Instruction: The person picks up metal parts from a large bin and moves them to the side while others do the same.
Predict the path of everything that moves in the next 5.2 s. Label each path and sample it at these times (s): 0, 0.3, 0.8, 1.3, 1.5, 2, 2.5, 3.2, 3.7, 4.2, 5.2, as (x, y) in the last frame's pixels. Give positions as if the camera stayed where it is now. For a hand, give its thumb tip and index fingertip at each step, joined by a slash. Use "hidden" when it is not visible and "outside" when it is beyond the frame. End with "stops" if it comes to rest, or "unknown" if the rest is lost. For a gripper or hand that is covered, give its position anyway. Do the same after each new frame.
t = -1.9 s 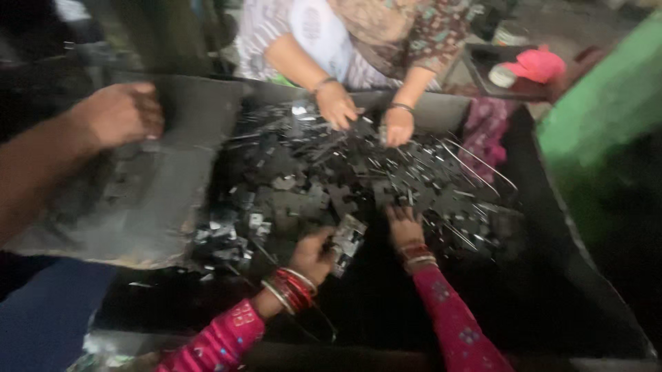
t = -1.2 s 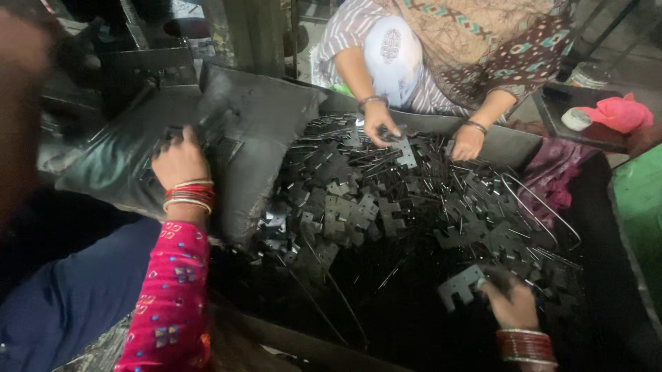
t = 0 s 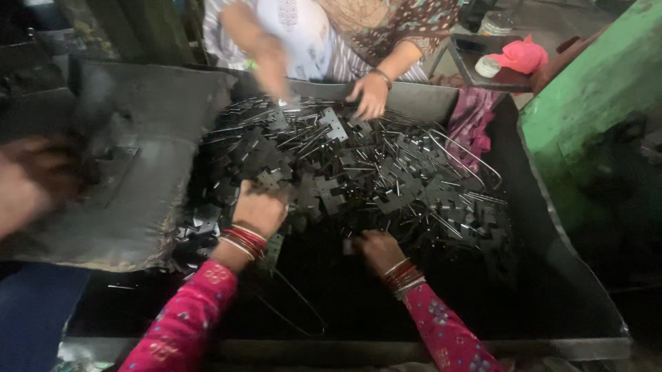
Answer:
notched metal hinge plate: (354, 244) (369, 233) (358, 242) (329, 224) (299, 213) (20, 153) (65, 184) hidden hidden hidden hidden
shiny metal hinge plate: (271, 184) (304, 215) (344, 243) (325, 227) (296, 214) (10, 155) (52, 184) hidden hidden hidden hidden
notched metal hinge plate: hidden hidden hidden hidden hidden (412, 219) (428, 214) (340, 266) (341, 266) (415, 244) (125, 153)
left hand: (280, 207)/(278, 200) (282, 199)/(281, 189) (347, 255)/(342, 236) (313, 238)/(313, 215) (303, 231)/(304, 213) (16, 157)/(10, 147) (211, 177)/(210, 174) (262, 209)/(254, 210) (278, 222)/(261, 213) (290, 199)/(283, 183) (154, 158)/(148, 146)
right hand: (365, 249)/(357, 240) (362, 241)/(366, 229) (367, 231)/(360, 232) (388, 213)/(388, 202) (391, 208)/(391, 202) (420, 219)/(424, 208) (437, 228)/(437, 217) (335, 275)/(345, 264) (340, 280)/(344, 271) (420, 230)/(417, 219) (296, 300)/(306, 277)

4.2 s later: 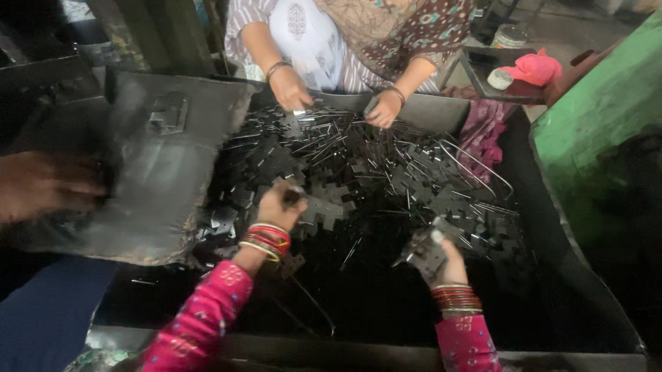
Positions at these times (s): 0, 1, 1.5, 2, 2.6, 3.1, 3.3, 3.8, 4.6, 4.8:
U-shaped wire tool: (308, 308) (308, 308) (288, 290) (388, 218) (377, 235) (407, 245) (419, 242) (526, 249) (432, 268) (495, 226)
notched metal hinge plate: (426, 253) (155, 153) (148, 162) hidden hidden hidden hidden hidden hidden hidden
left hand: (304, 204)/(298, 188) (180, 159)/(176, 147) (286, 207)/(282, 209) (316, 224)/(320, 218) (309, 251)/(316, 246) (352, 295)/(345, 254) (356, 263)/(349, 237) (473, 258)/(484, 240) (333, 267)/(361, 255) (385, 245)/(410, 221)
right hand: (431, 239)/(429, 228) (305, 303)/(316, 281) (308, 280)/(311, 269) (388, 249)/(387, 247) (332, 292)/(336, 270) (397, 257)/(411, 234) (487, 275)/(505, 270) (551, 298)/(564, 300) stops

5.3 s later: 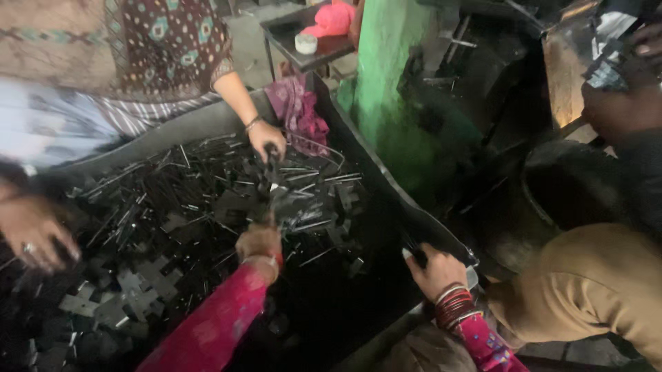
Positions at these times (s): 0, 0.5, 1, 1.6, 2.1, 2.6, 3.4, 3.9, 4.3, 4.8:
U-shaped wire tool: (274, 210) (231, 289) (312, 189) (293, 284) (290, 246) (296, 236) (277, 247) (280, 252) (242, 329) (348, 264)
left hand: (273, 234)/(268, 209) (172, 345)/(190, 300) (313, 212)/(312, 213) (251, 322)/(260, 290) (245, 284)/(254, 253) (266, 276)/(267, 262) (228, 293)/(233, 259) (263, 286)/(264, 248) (182, 363)/(196, 321) (315, 288)/(320, 258)

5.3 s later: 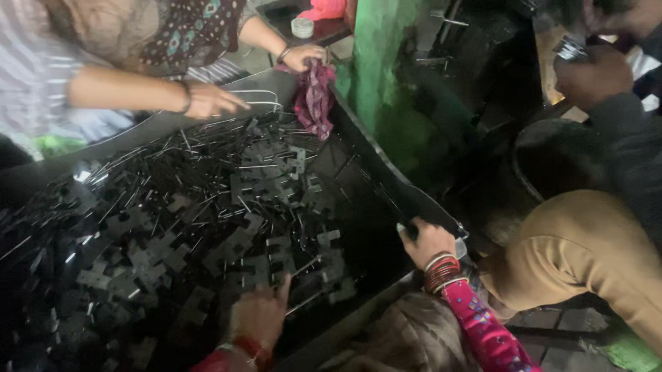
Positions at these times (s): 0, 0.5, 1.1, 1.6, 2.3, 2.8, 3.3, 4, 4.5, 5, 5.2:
U-shaped wire tool: (305, 284) (227, 317) (104, 349) outside outside outside outside stops
notched metal hinge plate: hidden hidden hidden hidden hidden hidden hidden (245, 291) (238, 302) (224, 309) (121, 313)
left hand: (269, 305)/(284, 272) (189, 345)/(212, 302) (222, 319)/(231, 300) outside outside outside (166, 338)/(169, 311) (198, 330)/(191, 301) (119, 304)/(103, 296) (217, 335)/(203, 308) (129, 336)/(125, 328)
right hand: (399, 228)/(411, 225) (396, 226)/(411, 217) (281, 310)/(278, 302) (115, 355)/(96, 334) (240, 322)/(214, 301) outside/(124, 344) (224, 333)/(209, 318) (246, 289)/(239, 271) (237, 328)/(236, 313) (246, 273)/(247, 285) (229, 317)/(231, 292)

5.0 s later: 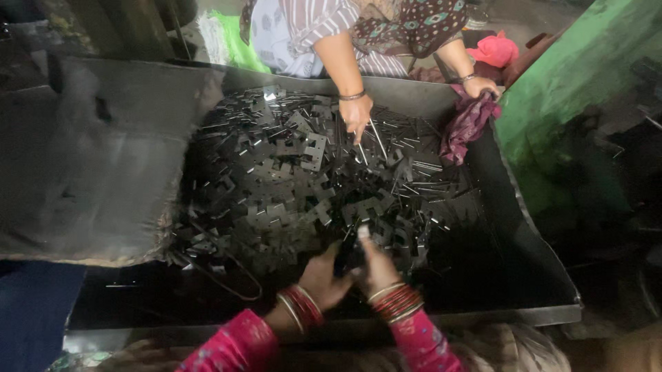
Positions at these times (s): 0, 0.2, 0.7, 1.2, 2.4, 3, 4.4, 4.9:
notched metal hinge plate: (350, 253) (299, 213) (103, 172) (103, 172) hidden hidden hidden hidden
notched metal hinge plate: hidden hidden (380, 248) (366, 243) (374, 234) (137, 148) (88, 190) (88, 190)
notched metal hinge plate: hidden hidden hidden hidden hidden hidden (327, 256) (402, 244)
left hand: (346, 268)/(340, 243) (288, 234)/(287, 227) (192, 177)/(160, 142) (312, 247)/(314, 233) (288, 212)/(282, 201) (132, 169)/(128, 153) (283, 224)/(290, 208) (253, 189)/(259, 185)
right hand: (366, 236)/(355, 247) (350, 261)/(351, 244) (366, 255)/(372, 242) (360, 248)/(358, 232) (385, 221)/(375, 221) (362, 250)/(367, 235) (334, 262)/(332, 256) (404, 221)/(399, 219)

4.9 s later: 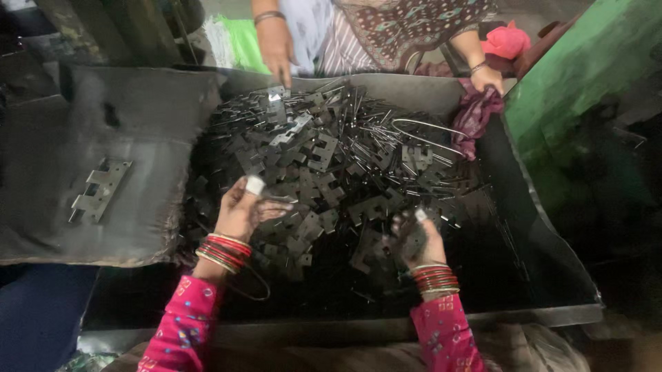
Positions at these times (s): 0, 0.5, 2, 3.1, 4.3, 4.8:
notched metal hinge plate: (407, 240) (347, 241) (91, 176) (91, 176) hidden hidden
notched metal hinge plate: hidden hidden (414, 236) (380, 243) (109, 173) (109, 173)
left hand: (258, 186)/(264, 183) (339, 257)/(337, 235) (284, 224)/(280, 220) (275, 192)/(298, 198) (272, 208)/(266, 212) (302, 233)/(298, 206)
right hand: (411, 217)/(406, 215) (359, 227)/(347, 233) (450, 216)/(417, 203) (393, 220)/(381, 225) (375, 237)/(375, 226) (386, 224)/(384, 220)

